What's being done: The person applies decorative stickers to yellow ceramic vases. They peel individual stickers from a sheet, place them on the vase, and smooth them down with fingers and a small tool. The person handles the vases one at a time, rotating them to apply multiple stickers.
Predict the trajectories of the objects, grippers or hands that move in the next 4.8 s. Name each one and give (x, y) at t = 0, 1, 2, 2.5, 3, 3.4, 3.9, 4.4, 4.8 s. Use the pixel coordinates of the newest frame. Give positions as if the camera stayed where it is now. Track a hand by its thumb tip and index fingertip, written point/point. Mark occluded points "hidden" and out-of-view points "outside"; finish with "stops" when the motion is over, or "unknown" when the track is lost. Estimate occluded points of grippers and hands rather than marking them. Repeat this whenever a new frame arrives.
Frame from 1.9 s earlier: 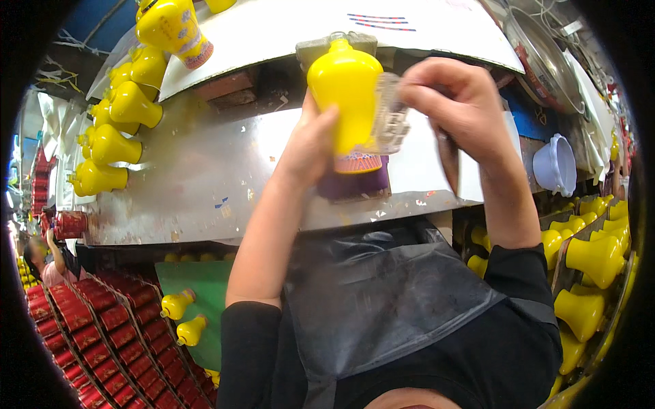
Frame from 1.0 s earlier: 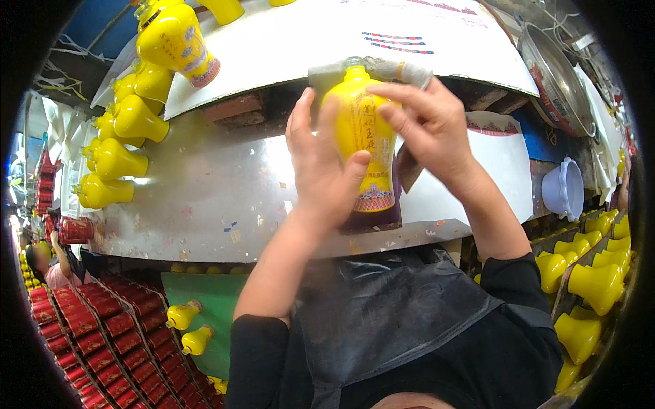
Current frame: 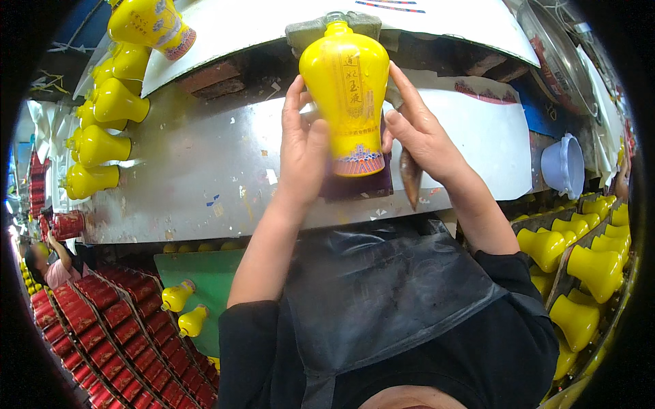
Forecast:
brown scraper tool: (410, 178) (396, 183) (395, 137) (404, 130) (416, 55) (355, 117) (398, 169) (394, 171) (405, 117)
left hand: (331, 120)/(301, 78) (345, 123)/(300, 78) (362, 110)/(324, 52) (366, 114)/(323, 52) (367, 113)/(316, 51) (308, 108)/(295, 79) (333, 125)/(306, 83) (344, 130)/(303, 85) (338, 129)/(299, 87)
right hand: (379, 119)/(389, 69) (371, 120)/(390, 69) (349, 87)/(350, 29) (362, 85)/(341, 47) (405, 2)/(384, 15) (383, 128)/(360, 120) (372, 118)/(373, 90) (361, 126)/(364, 97) (406, 93)/(391, 86)

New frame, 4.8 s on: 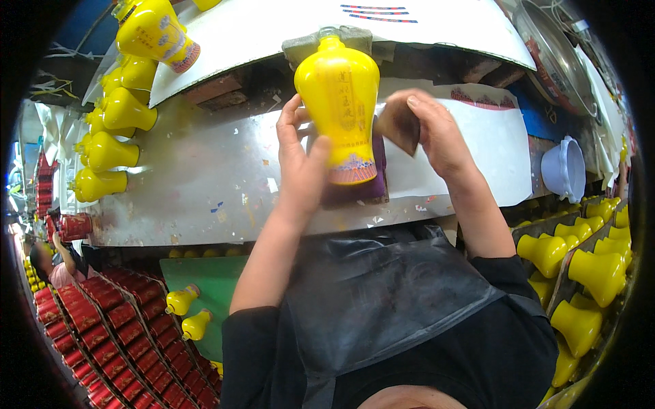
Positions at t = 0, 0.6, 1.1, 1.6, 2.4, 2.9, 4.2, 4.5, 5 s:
brown scraper tool: (398, 127) (389, 81) (360, 152) (373, 147) (396, 138) (402, 134) hidden hidden (371, 114)
left hand: (334, 140)/(297, 99) (329, 140)/(295, 94) (330, 138)/(301, 93) (314, 127)/(302, 95) (317, 66)/(322, 56) (321, 61)/(325, 57) (292, 50)/(315, 46) (329, 54)/(324, 49) (299, 67)/(309, 53)
right hand: (398, 103)/(385, 97) (395, 91)/(403, 76) (382, 162)/(376, 154) (355, 171)/(328, 153) (356, 93)/(347, 60) (356, 102)/(341, 57) (354, 159)/(332, 155) (357, 150)/(342, 143) (396, 128)/(391, 120)

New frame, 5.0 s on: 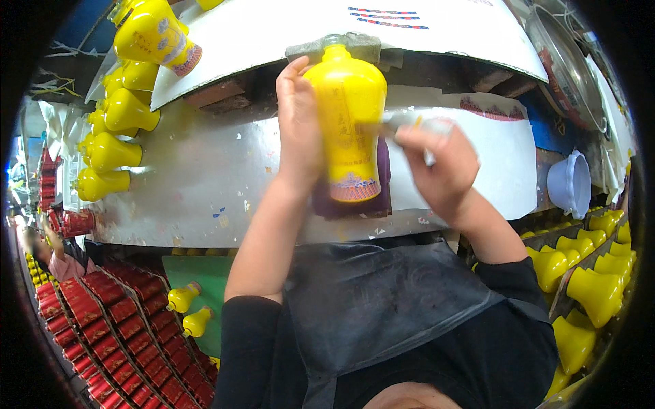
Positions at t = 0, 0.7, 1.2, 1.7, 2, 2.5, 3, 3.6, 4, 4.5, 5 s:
brown scraper tool: (377, 128) (355, 72) (359, 71) (363, 70) (348, 49) (356, 72) (353, 120) (375, 130) (386, 135) (369, 81) (351, 52)
calligraphy sticker: (344, 119) (362, 120) (361, 117) (355, 120) (352, 104) (352, 113) (355, 110) (356, 108) (344, 117) (352, 116) (352, 115)
left hand: (303, 76)/(314, 59) (325, 90)/(318, 66) (320, 62)/(323, 55) (341, 93)/(321, 61) (364, 112)/(305, 67) (342, 127)/(294, 85) (321, 136)/(297, 95) (307, 109)/(316, 85) (328, 112)/(314, 86) (368, 146)/(292, 96) (334, 67)/(320, 65)
right hand: (402, 142)/(397, 135) (352, 59)/(337, 43) (360, 87)/(348, 72) (367, 59)/(364, 41) (352, 34)/(351, 20) (373, 79)/(363, 61) (373, 149)/(362, 140) (361, 177)/(346, 161) (399, 147)/(400, 135) (385, 79)/(382, 59) (361, 38)/(355, 26)

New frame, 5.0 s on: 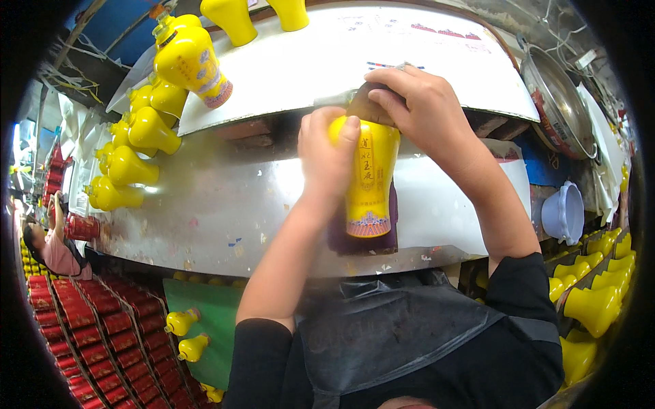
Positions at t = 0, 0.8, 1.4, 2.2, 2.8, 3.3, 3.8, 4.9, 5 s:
yellow ceramic vase: (367, 166) (358, 165) (350, 161) (353, 169) (358, 173) (361, 175) (363, 172) (372, 174) (372, 174)
brown scraper tool: (370, 106) (381, 141) (422, 214) (539, 169) (419, 63) (417, 59) (410, 58) (465, 243) (463, 242)
lotus flower sticker: (366, 25) (366, 25) (366, 25) (366, 25) (366, 25) (369, 28) (369, 29) (400, 215) (398, 216)
left hand: (355, 119)/(341, 115) (284, 143)/(311, 129) (340, 159)/(326, 131) (352, 184)/(316, 140) (346, 182)/(322, 152) (349, 185)/(327, 154) (349, 186)/(328, 155) (386, 199)/(393, 145) (383, 201)/(390, 147)
right hand: (380, 95)/(375, 83) (396, 167)/(388, 153) (420, 179)/(407, 187) (553, 132)/(551, 133) (402, 38)/(408, 34) (402, 39)/(401, 34) (401, 35)/(402, 36) (416, 201)/(399, 173) (413, 203)/(403, 180)

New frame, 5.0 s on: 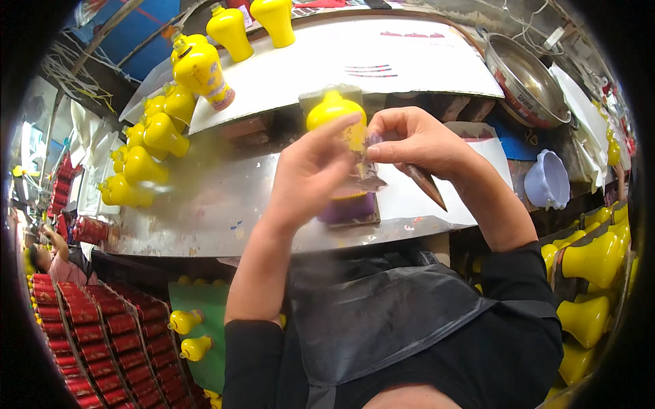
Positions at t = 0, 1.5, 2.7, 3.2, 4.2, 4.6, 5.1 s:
brown scraper tool: (425, 185) (423, 164) (382, 137) (379, 164) (425, 176) (434, 185) (435, 182)
lotus flower sticker: (360, 162) (373, 128) (335, 129) (337, 131) (344, 148) (355, 161) (351, 165)
left hand: (351, 158)/(352, 117) (342, 149)/(323, 121) (331, 153)/(307, 131) (334, 130)/(321, 117) (335, 145)/(329, 140) (340, 159)/(336, 154) (339, 162)/(333, 158)
right hand: (372, 153)/(366, 141) (405, 131)/(406, 126) (347, 94)/(353, 94) (351, 125)/(348, 103) (369, 147)/(361, 130) (375, 155)/(375, 140) (379, 156)/(373, 143)

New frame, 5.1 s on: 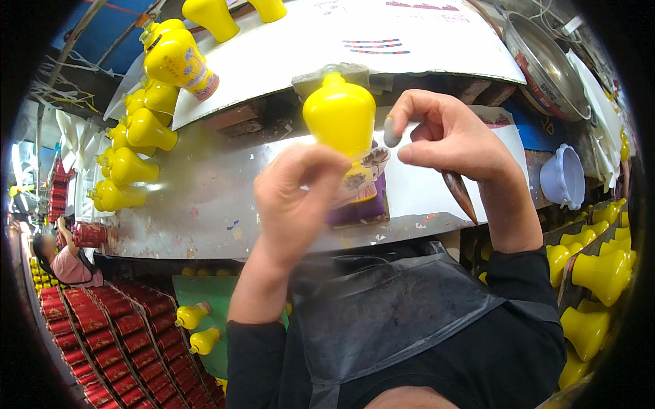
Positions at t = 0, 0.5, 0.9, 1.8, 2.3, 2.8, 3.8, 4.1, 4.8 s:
brown scraper tool: (460, 196) (407, 175) (399, 158) (387, 162) (398, 196) (390, 206) (392, 209) (395, 210) (403, 205)
lotus flower sticker: (359, 176) (348, 150) (347, 137) (347, 138) (350, 133) (348, 132) (343, 134) stops
left hand: (344, 165)/(337, 161) (331, 131)/(326, 131) (315, 112)/(309, 109) (359, 142)/(315, 93) (327, 151)/(307, 121) (334, 149)/(320, 118) (345, 155)/(295, 118) (345, 157)/(297, 117) (335, 155)/(298, 120)
right hand: (394, 162)/(386, 142) (364, 127)/(365, 125) (364, 104)/(370, 103) (353, 123)/(327, 96) (370, 143)/(376, 96) (356, 150)/(379, 102) (359, 155)/(375, 108) (360, 158)/(378, 108) (367, 154)/(375, 109)

